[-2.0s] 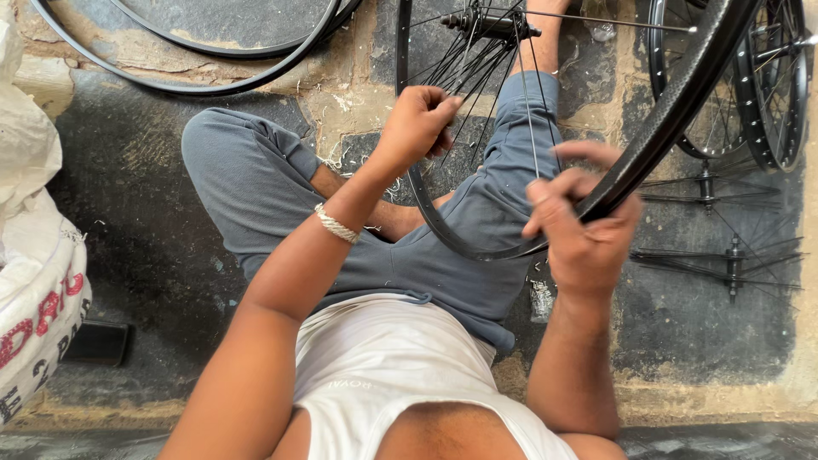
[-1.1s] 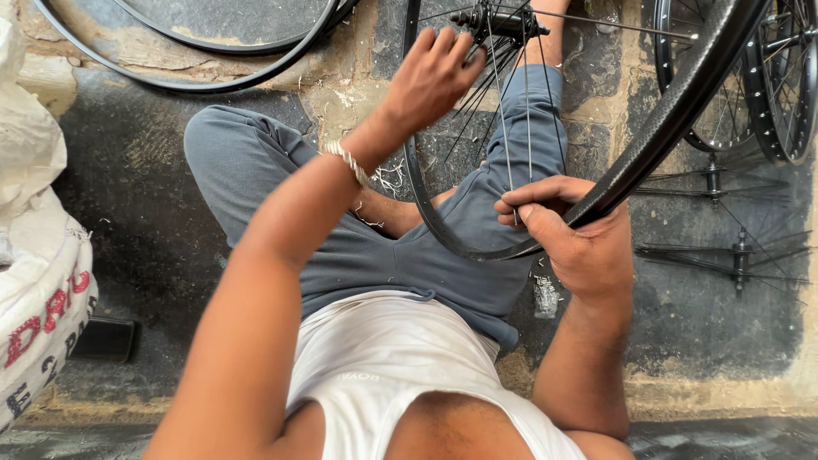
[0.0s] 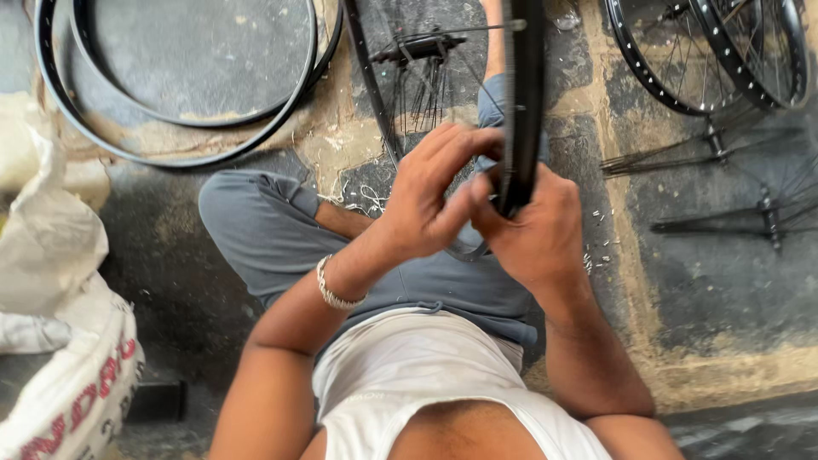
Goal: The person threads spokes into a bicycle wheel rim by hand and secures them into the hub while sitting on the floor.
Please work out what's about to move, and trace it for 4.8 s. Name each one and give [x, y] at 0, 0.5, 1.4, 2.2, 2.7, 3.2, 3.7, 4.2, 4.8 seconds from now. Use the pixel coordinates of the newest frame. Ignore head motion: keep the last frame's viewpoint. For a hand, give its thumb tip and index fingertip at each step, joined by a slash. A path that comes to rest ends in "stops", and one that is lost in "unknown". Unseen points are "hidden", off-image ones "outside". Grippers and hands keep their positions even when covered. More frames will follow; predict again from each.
black bicycle wheel with hub and loose spokes: [441, 70] [424, 93] [383, 79] [375, 80] [384, 90] [403, 82] [422, 60] [400, 75] [393, 67]
small silver spoke nipple: hidden hidden hidden hidden hidden hidden [590, 204] [519, 186] [480, 191]
left hand: [501, 192]/[497, 149] [363, 164]/[354, 170] [322, 224]/[319, 218] [328, 183]/[335, 187] [329, 206]/[333, 210] [350, 227]/[351, 216] [449, 185]/[453, 163] [469, 206]/[463, 177] [477, 210]/[468, 164]
right hand: [467, 185]/[489, 183] [554, 212]/[552, 205] [557, 262]/[568, 255] [596, 271]/[592, 276] [570, 258]/[571, 256] [656, 246]/[633, 252] [612, 197]/[594, 195] [523, 191]/[530, 179] [481, 203]/[498, 181]

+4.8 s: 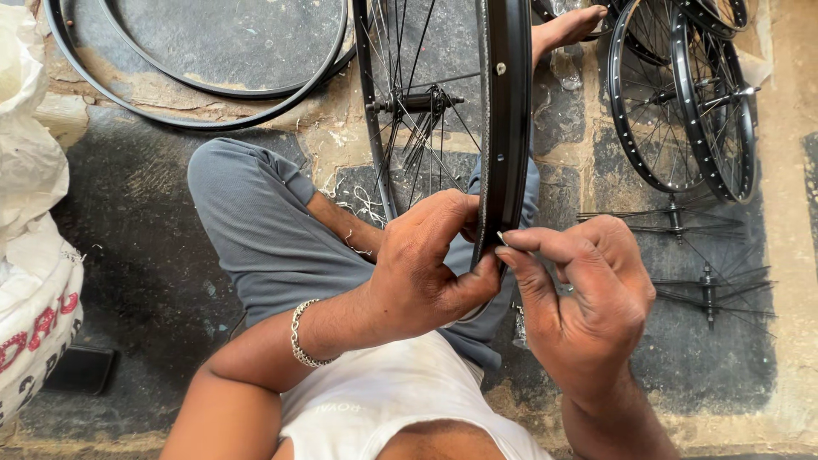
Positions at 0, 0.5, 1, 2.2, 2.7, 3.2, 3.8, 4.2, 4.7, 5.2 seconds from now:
black bicycle wheel with hub and loose spokes: [437, 105] [435, 105] [441, 100] [489, 155] [483, 169] [524, 125] [508, 118] [507, 106] [520, 85] [495, 118]
left hand: [493, 254]/[494, 210] [489, 254]/[494, 206] [479, 251]/[479, 213] [418, 273]/[401, 237] [407, 266]/[388, 243] [461, 251]/[444, 242] [464, 248]/[455, 238] [479, 228]/[470, 216] [476, 244]/[471, 221] [489, 237]/[484, 226]
right hand: [500, 248]/[521, 232] [491, 238]/[507, 226] [492, 236]/[494, 214] [495, 271]/[465, 274] [476, 315]/[460, 312] [508, 276]/[526, 267] [503, 275]/[507, 262] [519, 270]/[523, 239] [515, 269]/[517, 242] [508, 276]/[551, 243]

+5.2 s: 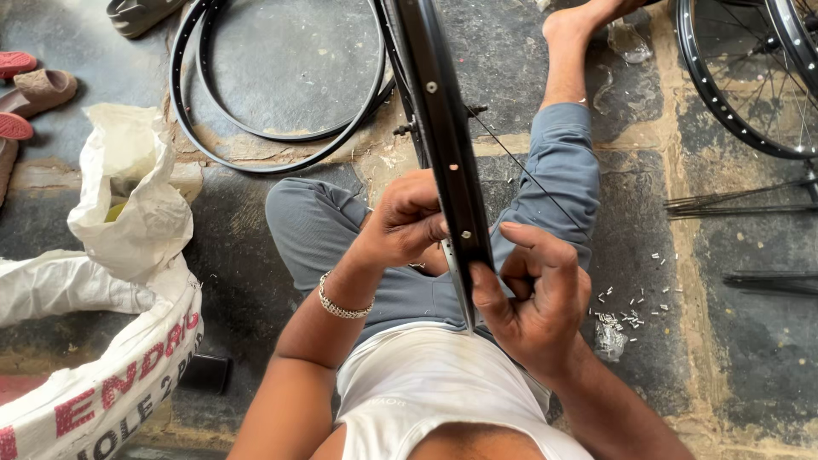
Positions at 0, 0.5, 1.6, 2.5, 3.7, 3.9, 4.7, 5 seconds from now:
black bicycle wheel with hub and loose spokes: [437, 125] [440, 128] [447, 93] [451, 112] [467, 117] [460, 110] [481, 111] [475, 116]
small silver spoke nipple: [467, 235] [473, 237] [511, 131] [543, 135] [530, 115] [524, 111] hidden hidden
left hand: [456, 231]/[462, 223] [463, 240]/[470, 230] [496, 134]/[501, 111] [523, 146]/[529, 137] [521, 126]/[527, 106] [518, 120]/[528, 113] [486, 172]/[464, 139] [519, 190]/[510, 164]
right hand: [475, 265]/[510, 229] [480, 268]/[509, 233] [525, 159]/[538, 182] [562, 166]/[572, 175] [566, 164]/[571, 171] [577, 207]/[574, 201] [590, 221]/[589, 239] [590, 218]/[586, 236]

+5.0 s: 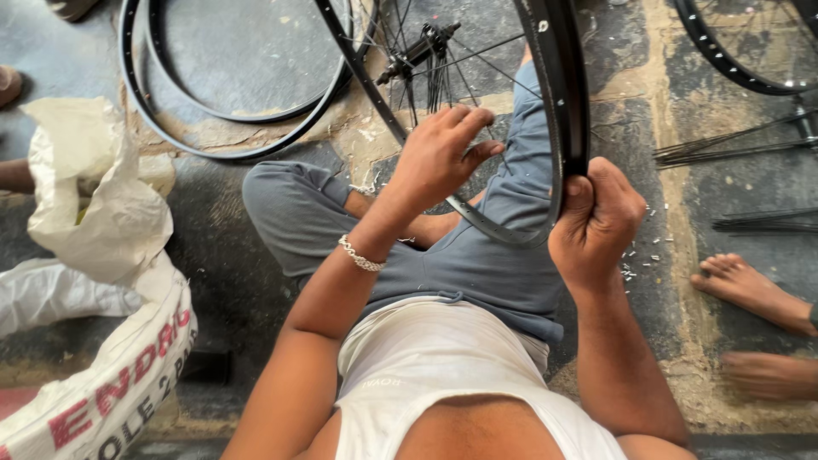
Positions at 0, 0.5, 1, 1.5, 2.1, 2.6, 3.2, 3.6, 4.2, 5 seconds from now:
black bicycle wheel with hub and loose spokes: [450, 64] [455, 65] [431, 70] [425, 68] [414, 65] [408, 59] [401, 58] [408, 55] [402, 50] [395, 58]
small silver spoke nipple: hidden hidden hidden hidden [557, 170] [522, 159] [519, 151] hidden hidden hidden
left hand: [500, 148]/[490, 119] [521, 165]/[524, 143] [511, 172]/[531, 156] [495, 159]/[513, 150] [499, 158]/[517, 153] [503, 151]/[519, 146] [504, 145]/[520, 142] [524, 131]/[532, 133] [529, 125]/[536, 125] [539, 129]/[545, 108]
right hand: [575, 168]/[572, 189] [570, 167]/[563, 177] [605, 193]/[596, 197] [595, 234]/[584, 227] [563, 170]/[573, 163] [521, 162]/[536, 152] [518, 153]/[531, 140] [539, 141]/[549, 137] [521, 159]/[541, 134] [513, 164]/[535, 135]

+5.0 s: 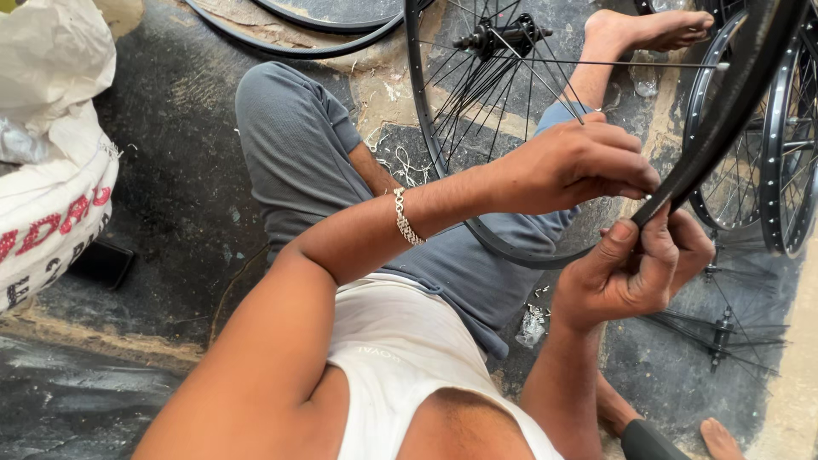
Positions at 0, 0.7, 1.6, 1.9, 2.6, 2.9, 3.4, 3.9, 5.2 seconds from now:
black bicycle wheel with hub and loose spokes: [543, 57] [568, 66] [568, 65] [565, 68] [562, 62] [555, 59] [537, 52] [536, 43] [516, 30]
left hand: [633, 201]/[650, 187] [634, 200]/[642, 189] [643, 203]/[646, 186] [633, 203]/[649, 181] [640, 201]/[658, 182] [658, 193]/[659, 176] [634, 199]/[646, 176] [628, 214]/[639, 194] [614, 200]/[626, 181]
right hand: [626, 230]/[641, 209] [612, 217]/[661, 213] [615, 220]/[671, 233] [616, 215]/[650, 217] [625, 210]/[657, 213] [625, 209]/[670, 203] [629, 138]/[650, 120] [540, 57]/[541, 47] [523, 95]/[545, 43]

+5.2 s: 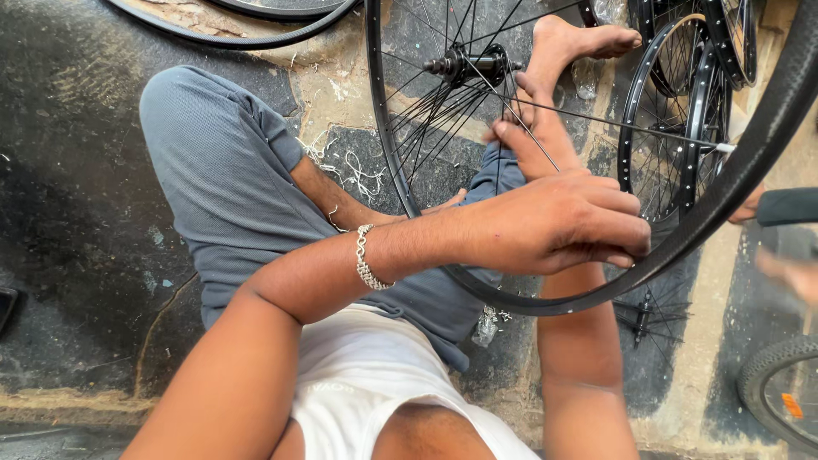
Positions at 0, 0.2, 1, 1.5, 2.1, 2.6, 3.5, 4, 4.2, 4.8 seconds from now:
black bicycle wheel with hub and loose spokes: [530, 87] [525, 87] [532, 93] [541, 100] [557, 103] [543, 102] [536, 108] [547, 121] [546, 118] [514, 111]
left hand: [625, 276]/[634, 257] [621, 280]/[628, 261] [598, 295]/[604, 280] [588, 303]/[600, 291] [595, 307]/[603, 295] [596, 301]/[603, 286] [587, 324]/[597, 308] [585, 331]/[601, 307] [587, 327]/[592, 312] [589, 312]/[611, 296]
right hand: [499, 125]/[521, 74] [499, 150]/[513, 110] [500, 187]/[496, 179] [543, 186]/[532, 199] [684, 42]/[647, 13] [473, 146]/[470, 137] [655, 181]/[649, 150] [597, 338]/[607, 330] [587, 364]/[640, 338] [557, 311]/[646, 276]

